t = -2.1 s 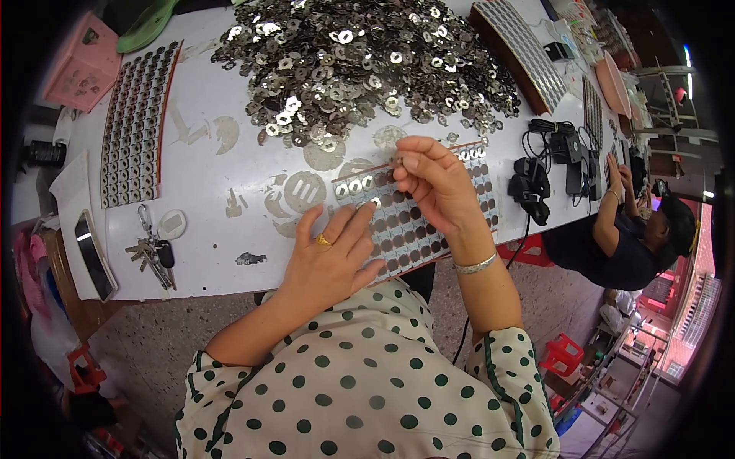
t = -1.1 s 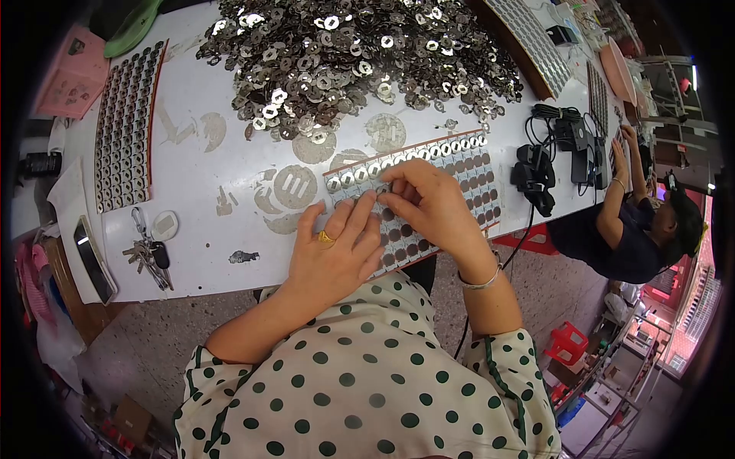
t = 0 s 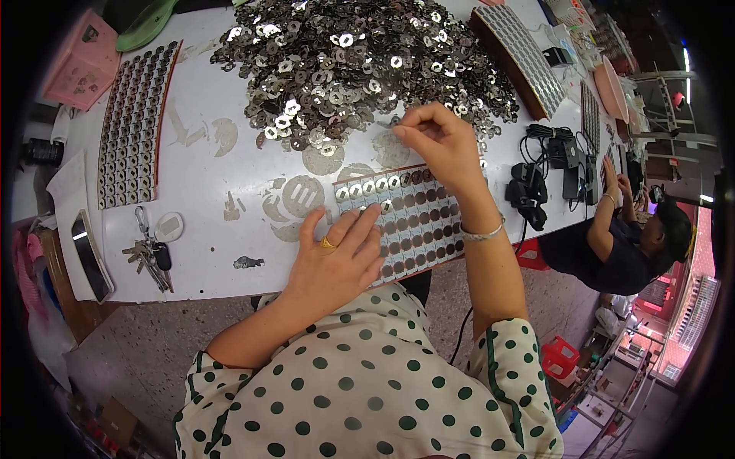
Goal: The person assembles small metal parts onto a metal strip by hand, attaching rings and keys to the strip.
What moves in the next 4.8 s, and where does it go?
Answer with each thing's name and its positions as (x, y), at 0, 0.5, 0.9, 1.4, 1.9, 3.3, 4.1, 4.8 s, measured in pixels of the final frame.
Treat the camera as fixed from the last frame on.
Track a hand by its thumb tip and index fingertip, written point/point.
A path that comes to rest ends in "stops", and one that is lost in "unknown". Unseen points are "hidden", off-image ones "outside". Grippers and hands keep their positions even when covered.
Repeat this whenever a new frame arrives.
small slotted metal disc: (395, 122) (411, 190) (389, 203) (384, 202) (385, 203) hidden hidden hidden
left hand: (374, 261)/(370, 238) (374, 256)/(373, 230) (375, 252)/(375, 225) (374, 252)/(375, 225) (377, 252)/(377, 224) (381, 250)/(385, 225) stops
right hand: (397, 131)/(405, 129) (421, 185)/(414, 172) (398, 211)/(398, 199) (390, 210)/(393, 198) (392, 210)/(395, 199) (404, 205)/(401, 197) (407, 205)/(407, 192) (405, 212)/(410, 201)

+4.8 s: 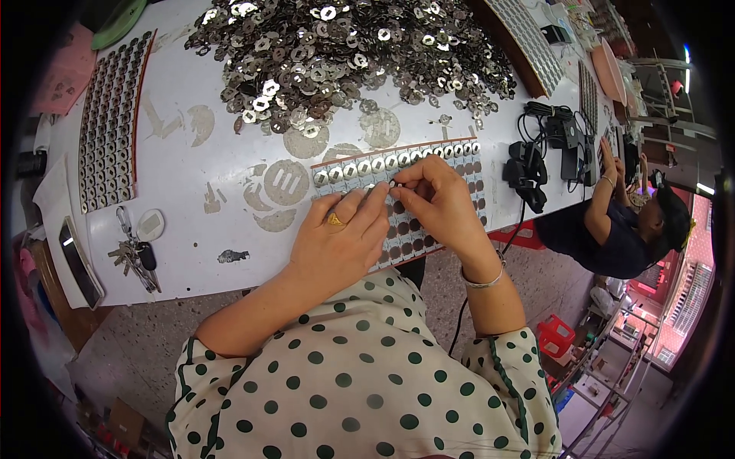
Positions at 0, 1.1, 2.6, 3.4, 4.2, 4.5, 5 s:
small slotted metal disc: hidden (388, 173) (400, 184) hidden hidden hidden hidden
left hand: (375, 234)/(379, 211) (379, 202)/(370, 192) (391, 251)/(385, 210) (383, 208)/(381, 187) (388, 239)/(393, 212) (391, 251)/(391, 216) unknown
right hand: (397, 193)/(401, 181) (399, 177)/(392, 139) (413, 184)/(410, 170) (406, 182)/(397, 166) (414, 192)/(412, 187) (411, 197)/(411, 187) (411, 198)/(419, 187)

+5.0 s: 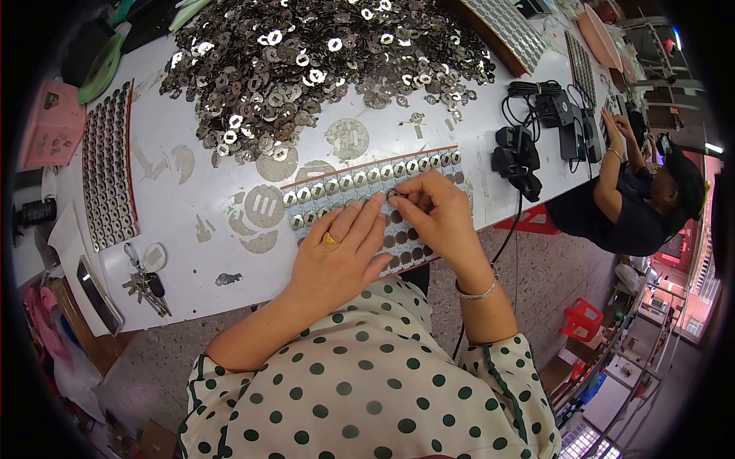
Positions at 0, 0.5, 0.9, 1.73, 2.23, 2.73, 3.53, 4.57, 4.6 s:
small slotted metal disc: (417, 117) (417, 117) (421, 113) (380, 193) (402, 187) (390, 188) (396, 189) stops
right hand: (396, 203)/(402, 191) (422, 119)/(424, 110) (422, 124)/(419, 104) (387, 200)/(372, 177) (412, 187)/(409, 178) (399, 191)/(401, 182) (404, 190)/(407, 181) (395, 131)/(394, 130) (396, 136)/(395, 137)

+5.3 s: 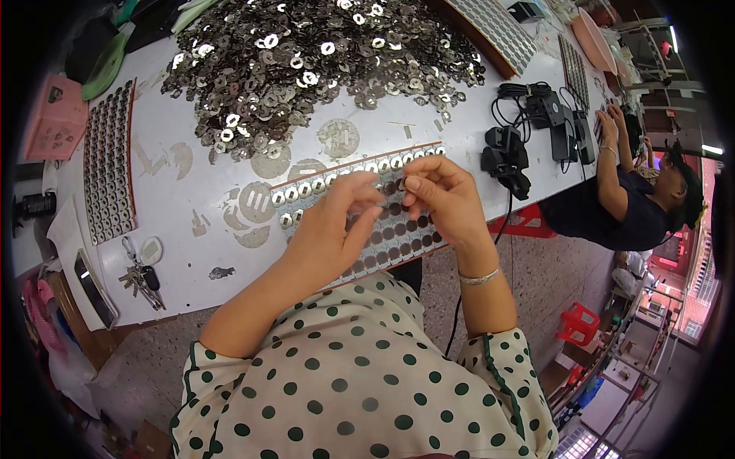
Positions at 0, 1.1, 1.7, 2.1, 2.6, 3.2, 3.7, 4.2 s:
small slotted metal disc: hidden hidden (378, 122) (369, 128) (360, 134) (413, 181) (410, 184) (402, 184)
left hand: (375, 213)/(373, 192) (382, 239)/(385, 209) (385, 239)/(389, 210) (384, 237)/(389, 209) (385, 238)/(389, 210) (389, 242)/(389, 212) (387, 243)/(388, 211) (391, 236)/(392, 207)
right hand: (408, 185)/(402, 172) (404, 193)/(410, 182) (384, 129)/(373, 111) (381, 138)/(383, 127) (367, 135)/(367, 128) (422, 186)/(418, 179) (415, 188)/(417, 176) (420, 174)/(422, 160)

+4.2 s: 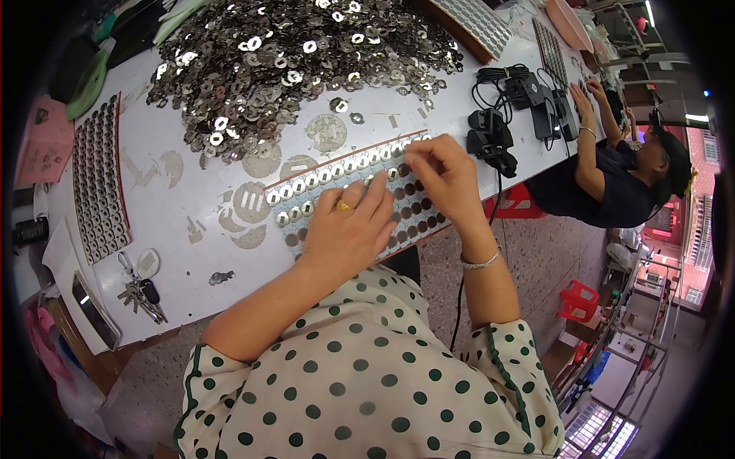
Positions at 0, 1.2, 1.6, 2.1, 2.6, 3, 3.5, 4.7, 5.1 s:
small slotted metal disc: hidden hidden hidden (416, 98) (414, 132) (406, 170) (400, 170) (404, 165) (404, 165)
left hand: (387, 225)/(385, 196) (379, 225)/(377, 195) (378, 226)/(375, 196) (361, 231)/(357, 202) (378, 198)/(371, 166) (385, 185)/(384, 176) (389, 241)/(388, 210) (401, 251)/(392, 207) unknown
right hand: (409, 162)/(410, 148) (409, 176)/(409, 166) (405, 177)/(411, 164) (418, 123)/(415, 102) (417, 132)/(412, 120) (409, 172)/(396, 156) (402, 178)/(401, 170) (422, 102)/(427, 91) (423, 124)/(418, 114)

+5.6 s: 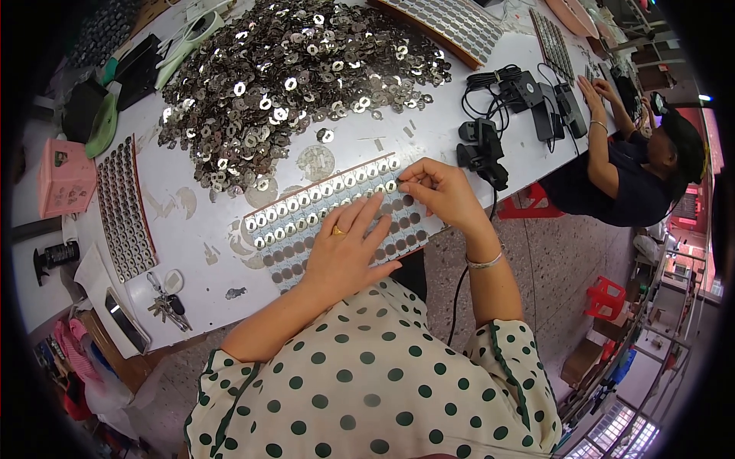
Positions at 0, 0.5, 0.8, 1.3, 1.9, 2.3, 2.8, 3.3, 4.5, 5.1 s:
grey strip tray with round slots: (336, 224) (336, 224) (336, 224) (336, 224) (336, 224) (336, 224) (336, 224) (336, 224) (323, 233) (325, 227)
small slotted metal disc: hidden hidden hidden hidden hidden hidden hidden (377, 110) (306, 240) (297, 242)
right hand: (404, 186)/(403, 182) (404, 186)/(406, 174) (401, 190)/(406, 180) (405, 195)/(411, 183) (411, 194)/(409, 180) (406, 190)/(411, 177) (417, 181)/(411, 170) (392, 124)/(378, 110) (314, 244)/(308, 236) (304, 249)/(304, 240)

